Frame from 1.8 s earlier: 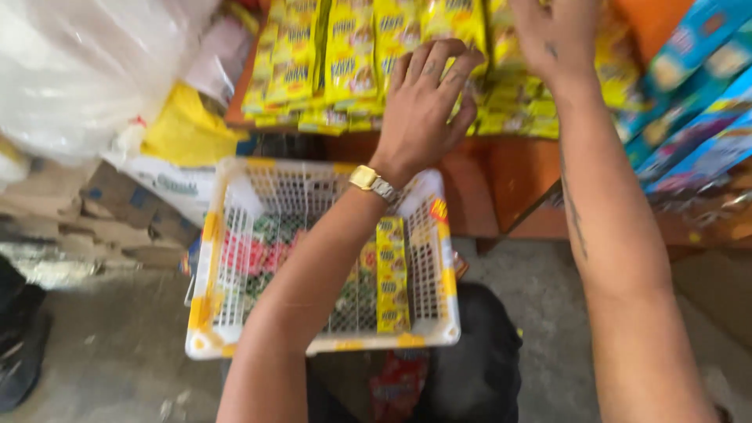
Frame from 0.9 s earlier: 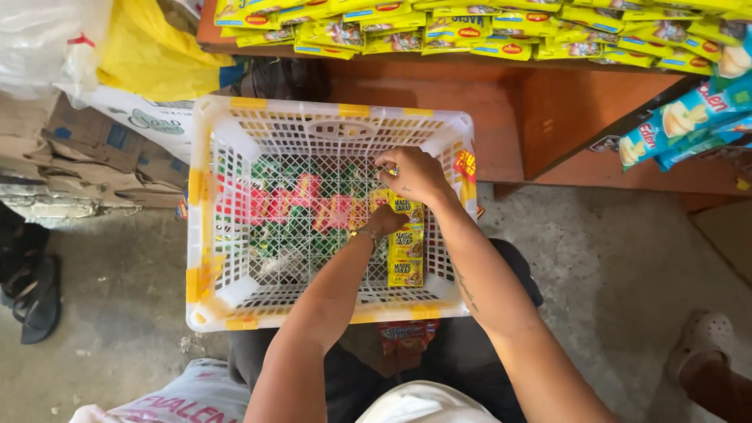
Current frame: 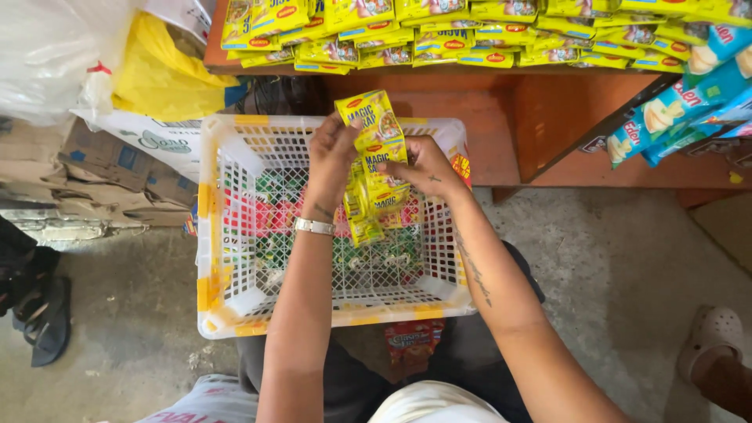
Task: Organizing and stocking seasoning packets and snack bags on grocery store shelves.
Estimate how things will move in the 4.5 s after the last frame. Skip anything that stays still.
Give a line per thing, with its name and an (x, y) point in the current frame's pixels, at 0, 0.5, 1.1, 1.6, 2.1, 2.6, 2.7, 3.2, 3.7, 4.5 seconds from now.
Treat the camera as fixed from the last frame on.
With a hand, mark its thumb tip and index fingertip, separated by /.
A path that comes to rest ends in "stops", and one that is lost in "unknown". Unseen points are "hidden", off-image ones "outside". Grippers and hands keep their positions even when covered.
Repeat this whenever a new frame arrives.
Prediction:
yellow Magic Sarap sachet strip: (376, 165) (386, 186) (403, 171) (392, 174) (409, 195) (403, 183) (395, 185) (390, 185) (394, 192) (405, 183)
left hand: (349, 121)/(354, 116) (396, 168)/(399, 161) (401, 180)/(400, 173) (383, 147)/(392, 156) (410, 160)/(416, 155) (405, 151)/(407, 147) (390, 140)/(389, 144) (376, 132)/(372, 124) (379, 143)/(363, 111) (388, 150)/(387, 128)
right hand: (380, 165)/(376, 153) (421, 143)/(401, 143) (421, 127)/(416, 117) (412, 148)/(405, 145) (429, 120)/(415, 129) (413, 148)/(406, 144) (404, 157)/(398, 150) (401, 146)/(421, 125) (407, 143)/(405, 130) (416, 152)/(414, 128)

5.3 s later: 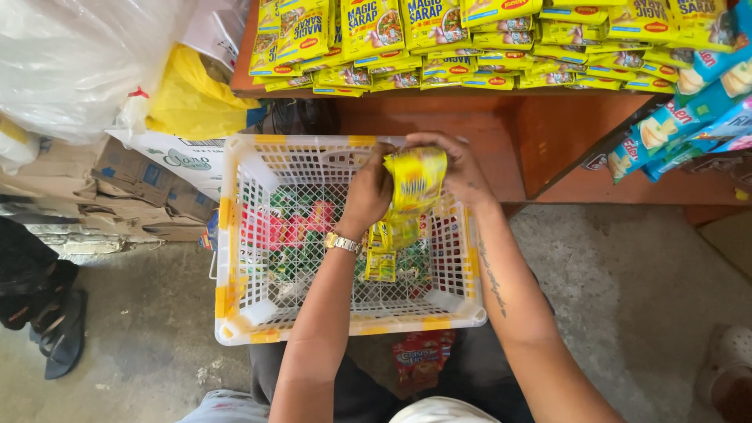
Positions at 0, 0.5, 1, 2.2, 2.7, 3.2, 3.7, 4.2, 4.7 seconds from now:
yellow Magic Sarap sachet strip: (408, 197) (414, 199) (397, 191) (418, 193) (419, 205) (431, 204) (427, 184) (412, 199) (396, 174)
left hand: (391, 174)/(389, 147) (398, 180)/(401, 150) (374, 165)/(394, 146) (403, 173)/(403, 152) (391, 169)/(390, 152) (403, 177)/(398, 148) (408, 179)/(404, 142) (391, 176)/(408, 147) (374, 160)/(380, 124)
right hand: (417, 168)/(413, 142) (434, 152)/(434, 142) (423, 160)/(413, 131) (424, 172)/(417, 154) (416, 164)/(417, 128) (428, 158)/(424, 137) (442, 154)/(436, 143) (442, 175)/(427, 151) (391, 172)/(394, 135)

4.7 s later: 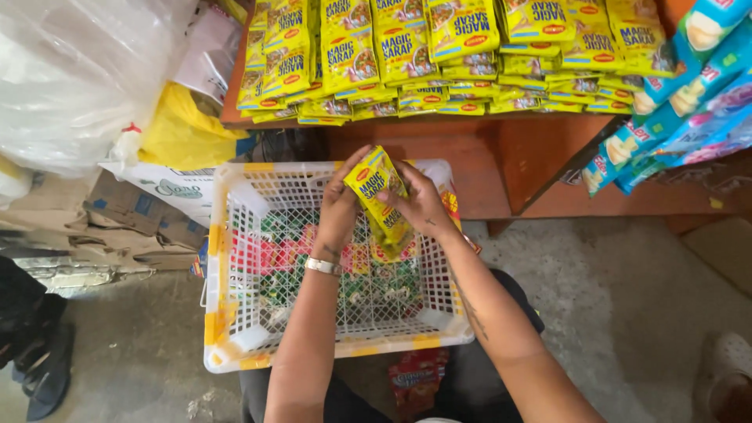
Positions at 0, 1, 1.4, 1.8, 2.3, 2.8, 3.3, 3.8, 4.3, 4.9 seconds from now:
yellow Magic Sarap sachet strip: (382, 197) (677, 158) outside outside (591, 25) (591, 25) hidden hidden hidden hidden
white and yellow plastic basket: (337, 263) (337, 263) (337, 263) (337, 263) (337, 263) (393, 256) (614, 283) (649, 305) (685, 295) (685, 295)
red Crispy Fry packet: hidden hidden hidden hidden hidden hidden hidden (452, 354) (452, 354) (434, 336)
left hand: (364, 185)/(368, 152) (514, 189)/(548, 174) outside (578, 19)/outside (415, 135)/(404, 109) (281, 271)/(256, 256) (490, 353)/(474, 323) (436, 333)/(429, 331) (448, 322)/(445, 316) (436, 316)/(432, 308)
right hand: (380, 196)/(381, 162) (543, 178)/(591, 153) outside outside (483, 167)/(491, 148) (503, 259)/(494, 251) (742, 301)/outside (731, 325)/(750, 315) (519, 322)/(518, 318) (444, 348)/(447, 341)

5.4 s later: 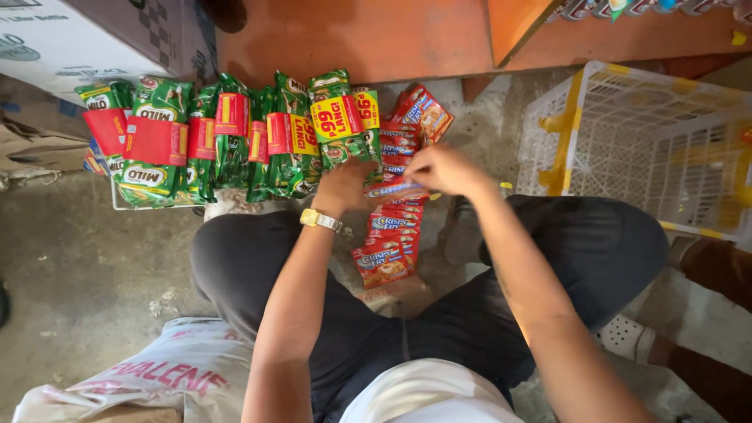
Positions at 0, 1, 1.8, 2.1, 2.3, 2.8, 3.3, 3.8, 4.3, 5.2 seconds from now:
red Crispy Fry packet: (397, 189) (420, 150) (433, 99) outside outside outside outside (440, 5) (436, 57) (445, 9)
left hand: (377, 204)/(379, 161) (385, 134)/(387, 149) (405, 97)/(403, 89) outside outside outside outside (403, 17)/(401, 19) (405, 93)/(406, 79) (418, 99)/(419, 70)
right hand: (415, 179)/(408, 176) (433, 124)/(423, 125) (451, 85)/(451, 87) outside outside outside outside (447, 38)/(446, 19) (443, 91)/(449, 73) (416, 107)/(428, 67)

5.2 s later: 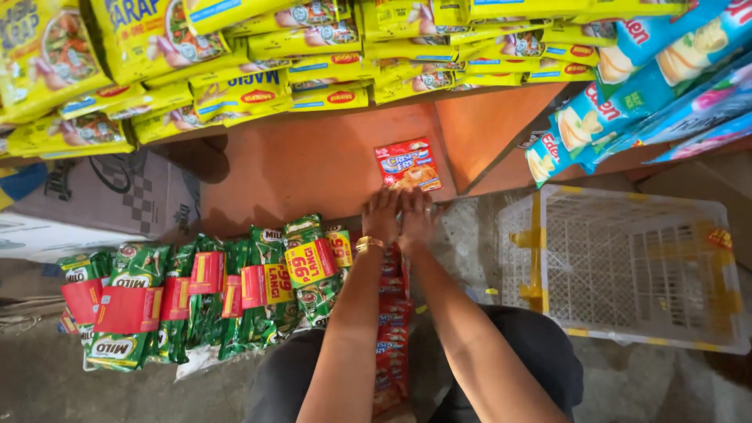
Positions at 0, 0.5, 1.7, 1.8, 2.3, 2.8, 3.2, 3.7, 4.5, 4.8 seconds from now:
red Crispy Fry packet: hidden hidden (394, 287) (400, 274) (401, 244) (405, 232) (408, 176) (411, 162) stops
left hand: (398, 214)/(396, 188) (410, 214)/(409, 188) (404, 291)/(385, 255) (413, 291)/(385, 251) (401, 248)/(405, 245) (393, 234)/(379, 216) (398, 188)/(398, 177) (392, 193)/(394, 173) (393, 203)/(402, 174) (400, 206)/(405, 177)
right hand: (396, 223)/(404, 187) (408, 237)/(419, 189) (405, 253)/(405, 249) (410, 244)/(409, 241) (425, 226)/(433, 218) (417, 213)/(426, 195) (425, 183)/(416, 173) (409, 176)/(417, 164) (420, 191)/(417, 181) (416, 202)/(413, 180)

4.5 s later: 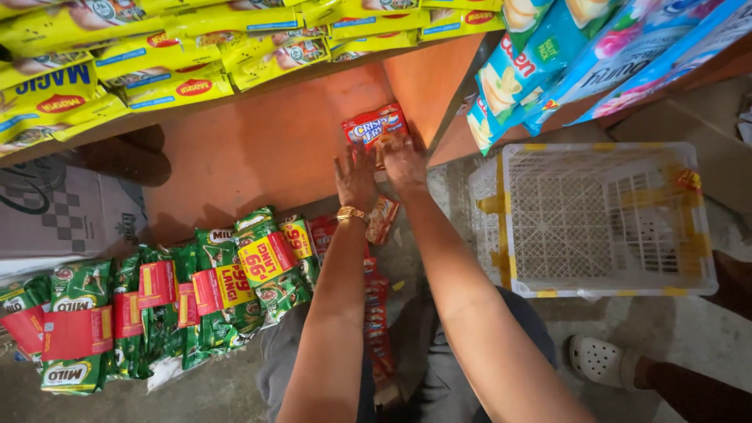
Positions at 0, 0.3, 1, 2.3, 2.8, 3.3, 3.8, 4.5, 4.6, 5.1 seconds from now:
red Crispy Fry packet: (377, 134) (378, 131) (363, 194) (363, 194) (363, 194) (363, 194) (363, 194) (363, 194) (363, 194) hidden
red Crispy Fry packet: hidden hidden (367, 305) (375, 317) (374, 280) (385, 280) (375, 267) (354, 165) (357, 151) (364, 112)
left hand: (366, 176)/(371, 145) (374, 179)/(375, 148) (359, 218)/(358, 199) (362, 312)/(356, 281) (378, 286)/(369, 275) (372, 270)/(374, 268) (373, 263)/(376, 258) (349, 166)/(352, 150) (346, 152)/(351, 136) (353, 134)/(357, 123)
right hand: (392, 160)/(389, 150) (390, 173)/(384, 150) (375, 212)/(368, 202) (394, 296)/(387, 290) (385, 261)/(385, 257) (396, 266)/(403, 236) (394, 267)/(393, 221) (388, 154)/(382, 149) (395, 141)/(387, 135) (393, 129)/(389, 116)

